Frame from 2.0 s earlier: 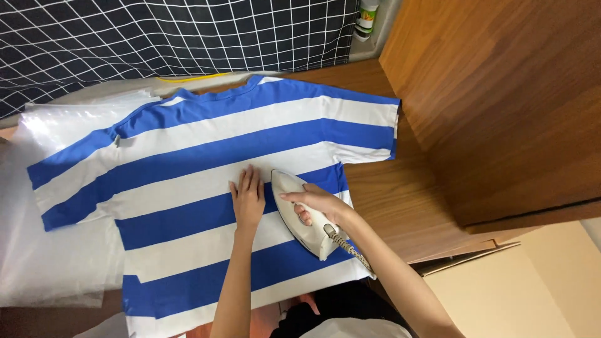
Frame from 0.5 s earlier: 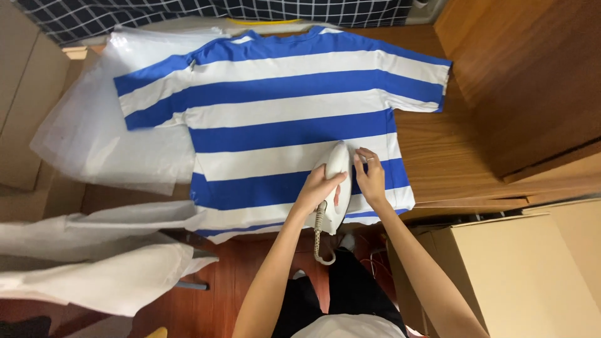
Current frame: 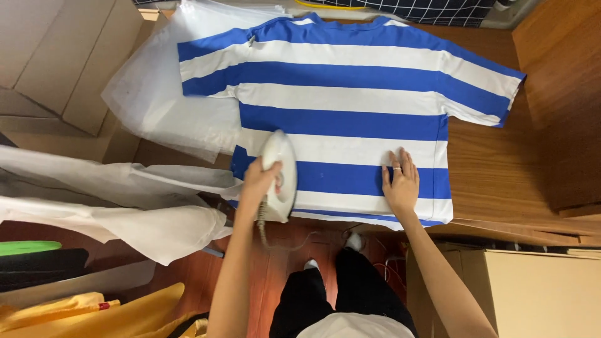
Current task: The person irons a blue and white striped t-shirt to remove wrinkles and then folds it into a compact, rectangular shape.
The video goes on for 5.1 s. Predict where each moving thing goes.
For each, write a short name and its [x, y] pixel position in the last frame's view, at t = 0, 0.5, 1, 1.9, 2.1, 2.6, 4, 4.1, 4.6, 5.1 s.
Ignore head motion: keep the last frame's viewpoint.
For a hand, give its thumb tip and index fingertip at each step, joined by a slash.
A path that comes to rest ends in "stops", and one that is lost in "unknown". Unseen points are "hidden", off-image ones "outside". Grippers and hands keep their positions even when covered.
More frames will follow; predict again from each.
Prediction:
white clothes iron: [279, 177] [309, 161] [361, 134] [295, 111] [353, 107] [313, 89] [319, 56] [300, 54] [261, 53] [331, 46]
left hand: [281, 164]/[279, 167] [318, 148]/[312, 152] [372, 120]/[365, 127] [306, 89]/[297, 98] [361, 87]/[353, 97] [319, 68]/[310, 79] [327, 33]/[311, 44] [306, 31]/[290, 45] [273, 34]/[269, 46] [338, 28]/[331, 41]
right hand: [384, 167]/[390, 154] [384, 169]/[392, 156] [382, 130]/[382, 113] [382, 114]/[379, 107] [385, 99]/[376, 90] [374, 95]/[373, 84] [378, 63]/[380, 50] [378, 63]/[380, 50] [376, 64]/[380, 51] [354, 54]/[353, 43]

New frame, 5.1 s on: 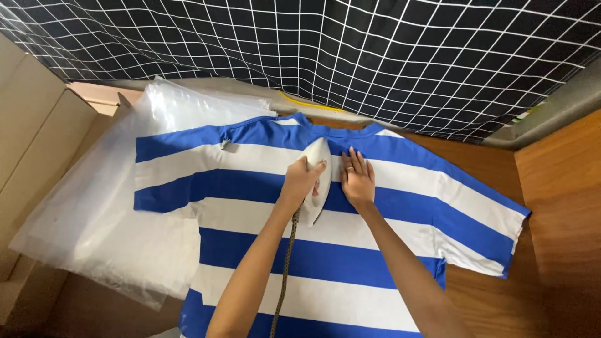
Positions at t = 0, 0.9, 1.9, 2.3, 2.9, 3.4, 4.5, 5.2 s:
white clothes iron: [316, 180] [224, 183] [274, 162] [235, 175] [341, 208] [347, 183] [323, 228] [226, 213]
left hand: [325, 164]/[316, 171] [224, 159]/[215, 164] [285, 143]/[274, 154] [235, 153]/[226, 158] [356, 188]/[344, 195] [363, 162]/[352, 168] [334, 208]/[324, 212] [233, 192]/[228, 196]
right hand: [343, 169]/[343, 154] [341, 171]/[341, 155] [342, 170]/[341, 154] [341, 171]/[340, 155] [375, 197]/[376, 186] [389, 204]/[389, 189] [378, 203]/[387, 188] [377, 203]/[387, 189]

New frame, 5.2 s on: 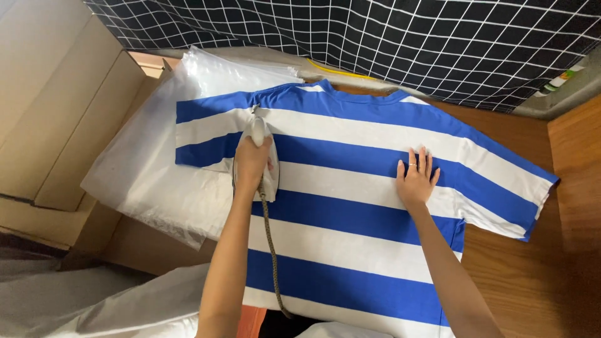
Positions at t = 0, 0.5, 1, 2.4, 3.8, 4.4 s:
white clothes iron: [260, 160] [330, 142] [300, 122] [210, 136] [202, 132] [163, 138]
left hand: [267, 139]/[262, 145] [343, 123]/[333, 132] [309, 102]/[303, 110] [209, 115]/[206, 122] [200, 110]/[200, 114] [181, 119]/[174, 127]
right hand: [400, 164]/[411, 152] [355, 150]/[355, 136] [356, 149]/[355, 137] [278, 152]/[276, 138] stops

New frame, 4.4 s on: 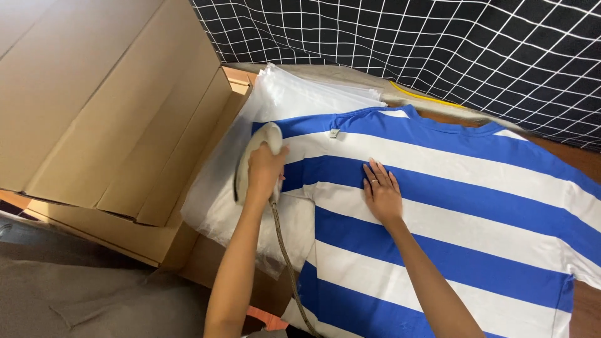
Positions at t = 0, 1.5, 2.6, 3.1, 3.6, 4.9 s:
white clothes iron: [260, 163] [525, 302] outside outside stops
blue and white striped t-shirt: [434, 227] [434, 227] [434, 227] [434, 227] [424, 242] [428, 252]
left hand: [285, 147]/[271, 152] [497, 292]/[477, 294] [413, 310]/[414, 309] [384, 312]/[385, 310] [324, 334]/[330, 322] [284, 290]/[275, 283]
right hand: [365, 182]/[364, 166] [576, 330]/[551, 320] outside outside outside outside

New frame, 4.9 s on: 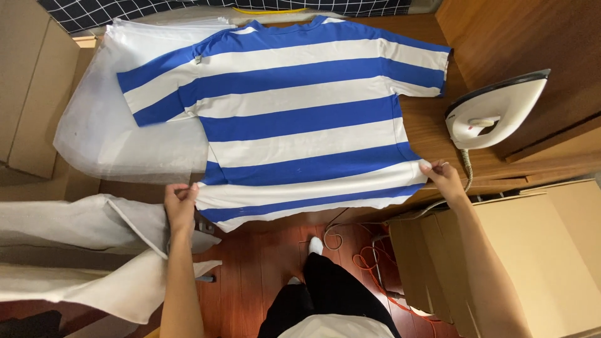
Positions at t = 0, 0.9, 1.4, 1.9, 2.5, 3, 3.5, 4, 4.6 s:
white clothes iron: [494, 112] [494, 112] [494, 112] [494, 112] [494, 112] [494, 112] [489, 103] [398, 131] [319, 127]
blue and white striped t-shirt: [302, 118] [295, 96] stops
left hand: [196, 185]/[188, 186] [275, 106]/[269, 95] [258, 114]/[244, 102] [286, 123]/[277, 112] [259, 130]/[247, 116] [256, 134]/[256, 128] [301, 143]/[298, 137] [296, 135]/[287, 128] [283, 115]/[278, 102]
right hand: [419, 167]/[425, 167] [339, 103]/[341, 90] [365, 106]/[373, 92] [309, 121]/[313, 113] [381, 136]/[397, 122] [462, 138]/[486, 144] [491, 108]/[499, 117] [397, 107]/[397, 113] [306, 103]/[310, 108]

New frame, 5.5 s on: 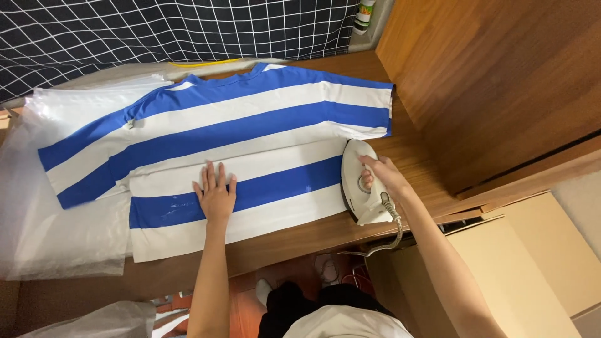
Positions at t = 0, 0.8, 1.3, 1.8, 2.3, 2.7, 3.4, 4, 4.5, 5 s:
white clothes iron: [364, 182] [290, 197] [375, 190] [273, 222] [329, 217] [388, 211] [393, 206] [373, 191] [378, 188] [332, 185]
left hand: [234, 176]/[222, 164] [233, 177]/[221, 165] [233, 177]/[222, 166] [220, 196]/[217, 185] [229, 196]/[219, 186] [230, 196]/[220, 185] [273, 184]/[263, 173] [274, 185]/[264, 172] [272, 184]/[262, 171] [322, 157]/[321, 166]
right hand: [357, 156]/[362, 164] [275, 183]/[280, 184] [363, 166]/[367, 172] [247, 212]/[256, 212] [312, 208]/[314, 206] [379, 200]/[379, 199] [378, 187]/[385, 191] [360, 169]/[367, 174] [369, 167]/[375, 171] [334, 147]/[316, 159]

